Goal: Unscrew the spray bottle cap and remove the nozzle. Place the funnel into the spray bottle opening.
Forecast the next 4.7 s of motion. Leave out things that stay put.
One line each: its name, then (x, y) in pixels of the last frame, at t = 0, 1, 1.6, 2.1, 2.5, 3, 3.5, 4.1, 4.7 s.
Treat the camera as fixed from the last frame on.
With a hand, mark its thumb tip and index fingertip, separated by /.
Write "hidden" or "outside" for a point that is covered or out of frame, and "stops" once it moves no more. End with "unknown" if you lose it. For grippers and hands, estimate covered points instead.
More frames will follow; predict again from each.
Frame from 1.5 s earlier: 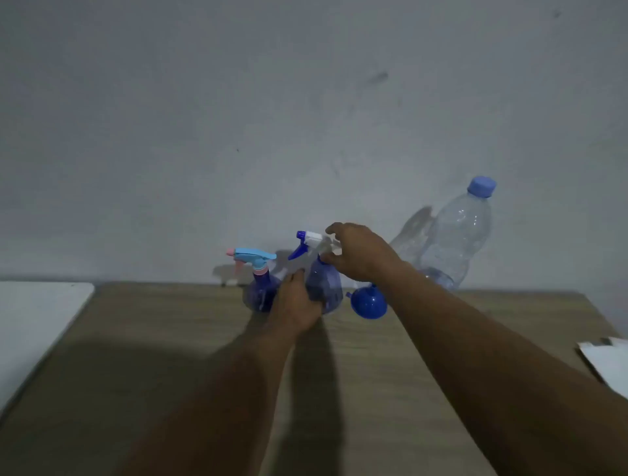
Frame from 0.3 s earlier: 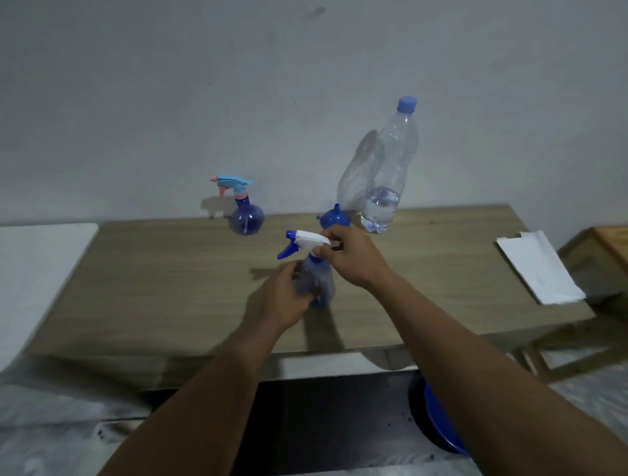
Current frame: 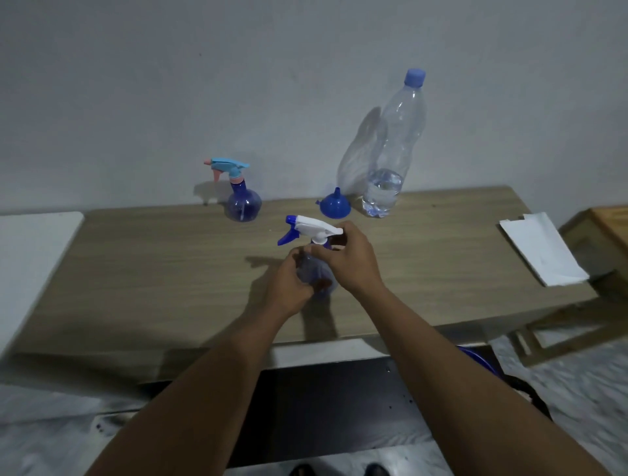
translucent blue spray bottle body: (316, 274) (313, 269) (314, 272) (314, 269) (319, 270) (317, 271) (319, 265) (317, 264) (315, 261)
white and blue spray nozzle with tube: (311, 229) (320, 235) (318, 234) (321, 231) (317, 232) (317, 219) (356, 131) (361, 256) (362, 260)
right hand: (308, 249)/(326, 236) (315, 246)/(325, 236) (315, 247)/(324, 230) (318, 249)/(317, 234) (316, 258)/(326, 213) (304, 243)/(323, 197) (335, 148)/(364, 109) (358, 267)/(372, 243) (358, 250)/(370, 231)

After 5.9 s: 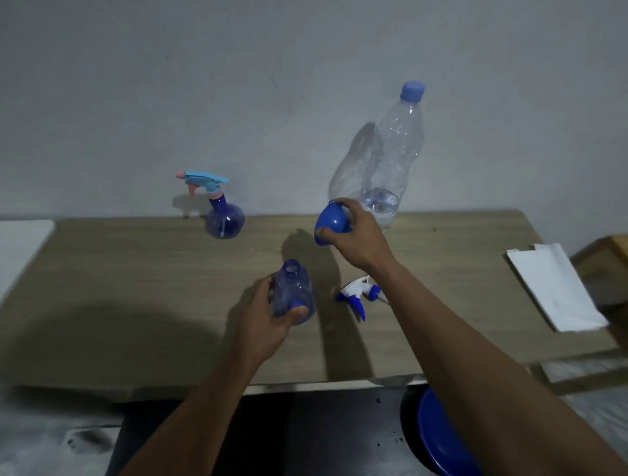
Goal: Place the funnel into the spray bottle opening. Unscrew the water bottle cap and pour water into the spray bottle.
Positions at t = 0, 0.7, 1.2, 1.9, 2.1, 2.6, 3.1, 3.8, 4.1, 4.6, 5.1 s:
blue plastic funnel: (332, 222) (283, 234) (289, 255) stops
large clear plastic water bottle: (395, 159) (395, 159) (395, 159) (395, 159) (395, 159) (392, 167) (429, 201) (438, 234) stops
light blue bottle cap: (412, 91) (412, 91) (412, 91) (412, 91) (412, 91) (409, 93) (452, 114) (498, 152) (500, 152) (497, 152) (490, 150)
left hand: (305, 309)/(285, 277) (304, 314)/(284, 281) (302, 311)/(285, 276) (363, 312)/(353, 305) (394, 246)/(375, 232) (403, 197)/(365, 166) (447, 225)/(401, 189) (456, 254)/(428, 222) (454, 254)/(425, 223) (461, 252)/(427, 221) (458, 250)/(423, 220)
right hand: (318, 232)/(332, 200) (278, 259)/(304, 211) (273, 276)/(308, 226) (374, 195)/(395, 158) (400, 148)/(431, 103) (394, 137)/(415, 83) (435, 166)/(462, 101) (478, 158)/(489, 157) (480, 158)/(486, 154) (481, 155)/(485, 151) (482, 152)/(474, 148)

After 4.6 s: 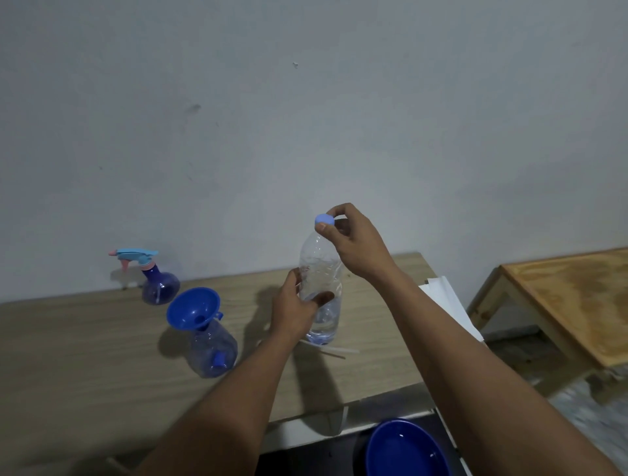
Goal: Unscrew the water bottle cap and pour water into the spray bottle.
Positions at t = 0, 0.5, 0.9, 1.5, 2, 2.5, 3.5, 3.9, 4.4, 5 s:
large clear plastic water bottle: (321, 281) (319, 281) (319, 279) (321, 278) (321, 274) (322, 274) (289, 270) (257, 277) (280, 284) (290, 280)
light blue bottle cap: (325, 221) (322, 220) (322, 218) (333, 207) (362, 317) (356, 341) stops
left hand: (335, 293)/(312, 271) (333, 291)/(310, 271) (334, 290)/(312, 271) (335, 290)/(312, 269) (332, 292)/(308, 269) (332, 290)/(306, 269) (223, 311)/(171, 296) (216, 308)/(179, 300) (217, 312)/(190, 297) (216, 317)/(192, 297)
right hand: (318, 223)/(325, 220) (318, 221)/(318, 218) (318, 218)/(315, 214) (331, 210)/(329, 203) (359, 322)/(362, 310) (369, 336)/(365, 312) (271, 256)/(283, 208) (236, 277)/(208, 232) (250, 290)/(206, 260) (257, 294)/(211, 269)

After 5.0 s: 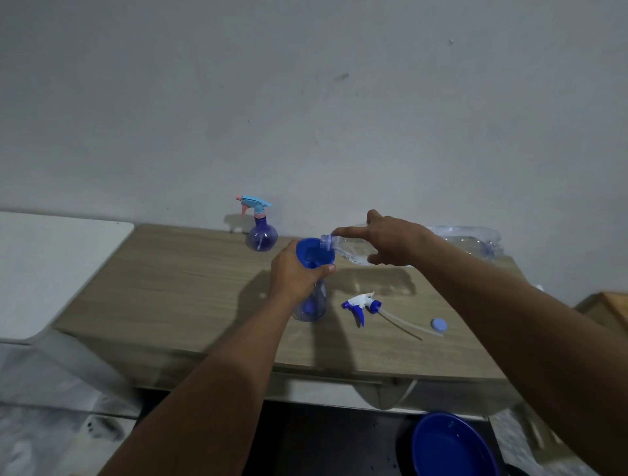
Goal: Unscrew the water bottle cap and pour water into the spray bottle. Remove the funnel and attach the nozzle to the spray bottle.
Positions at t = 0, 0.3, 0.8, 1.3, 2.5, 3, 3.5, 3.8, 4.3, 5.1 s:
translucent blue spray bottle body: (311, 301) (311, 301) (311, 301) (311, 301) (311, 301) (311, 295) (312, 291) stops
blue plastic funnel: (315, 253) (315, 253) (315, 253) (315, 252) (314, 256) (306, 252) (318, 240) (351, 256) (338, 332) (334, 339)
large clear plastic water bottle: (412, 245) (413, 244) (418, 239) (376, 242) (359, 223) stops
left hand: (336, 265)/(316, 244) (335, 265)/(314, 243) (335, 265)/(313, 242) (336, 264)/(313, 244) (339, 271)/(299, 239) (315, 302)/(304, 281) (313, 282)/(313, 280) (310, 292)/(312, 273) (318, 296)/(309, 273) (322, 293)/(312, 269)
right hand: (368, 254)/(335, 224) (369, 255)/(335, 225) (371, 252)/(337, 223) (359, 240)/(342, 199) (374, 229)/(388, 187) (295, 265)/(315, 226) (306, 253)/(313, 211) (340, 270)/(359, 248) (326, 346)/(346, 317) (365, 301)/(373, 284)

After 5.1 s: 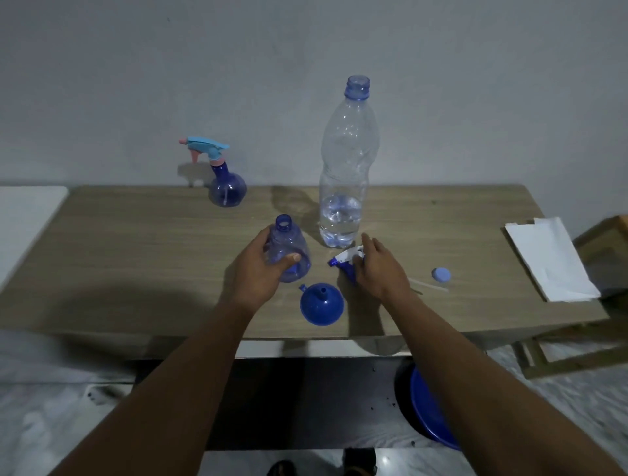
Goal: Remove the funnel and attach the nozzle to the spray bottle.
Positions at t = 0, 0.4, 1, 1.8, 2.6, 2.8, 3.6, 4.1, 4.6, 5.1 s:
translucent blue spray bottle body: (287, 249) (289, 248) (284, 252) (287, 246) (285, 247) (284, 246) (281, 241) (282, 244) (277, 242) (274, 242)
white and blue spray nozzle with tube: (348, 258) (353, 261) (318, 118) (295, 101) (281, 136) (276, 153) (273, 196) (274, 196) (288, 196) (286, 196)
left hand: (300, 256)/(286, 227) (299, 257)/(288, 228) (292, 259)/(284, 235) (297, 260)/(283, 233) (298, 259)/(283, 232) (295, 258)/(280, 232) (291, 247)/(282, 229) (292, 245)/(284, 230) (289, 248)/(285, 229) (291, 250)/(284, 225)
right hand: (355, 257)/(364, 236) (363, 260)/(361, 237) (316, 147)/(328, 128) (288, 131)/(300, 110) (278, 163)/(289, 144) (276, 177)/(282, 156) (278, 211)/(283, 196) (274, 214)/(280, 206) (274, 218)/(283, 209) (268, 223)/(283, 212)

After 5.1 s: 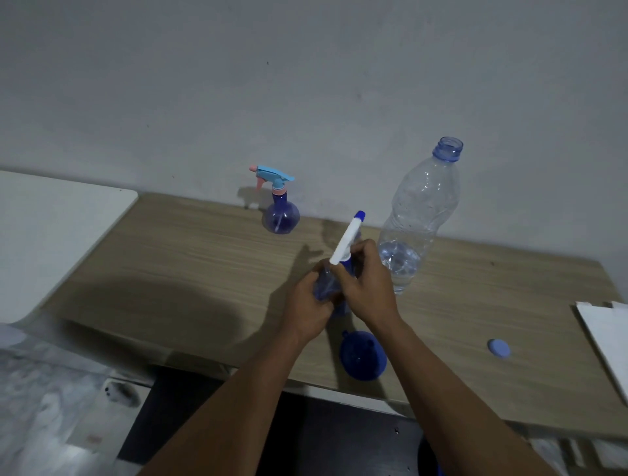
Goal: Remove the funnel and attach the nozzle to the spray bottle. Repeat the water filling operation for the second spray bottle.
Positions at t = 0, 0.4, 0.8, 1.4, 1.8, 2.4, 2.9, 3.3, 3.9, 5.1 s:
translucent blue spray bottle body: (331, 286) (330, 287) (329, 286) (326, 286) (316, 287) (328, 391) (341, 407) (309, 351) (230, 234) (226, 197)
white and blue spray nozzle with tube: (347, 238) (348, 241) (347, 239) (344, 239) (330, 221) (271, 307) (275, 325) (270, 260) (212, 175) (213, 153)
left hand: (343, 294)/(342, 268) (335, 299)/(340, 271) (344, 298)/(340, 265) (334, 301)/(327, 273) (311, 292)/(299, 268) (195, 354)/(171, 340) (182, 363)/(156, 337) (232, 358)/(234, 309) (220, 246)/(210, 217) (264, 221)/(259, 214)
right hand: (327, 264)/(344, 256) (325, 262)/(346, 251) (332, 262)/(336, 255) (322, 257)/(356, 227) (313, 241)/(328, 211) (252, 329)/(255, 320) (244, 338)/(271, 351) (260, 260)/(268, 274) (218, 179)/(214, 176) (263, 180)/(270, 163)

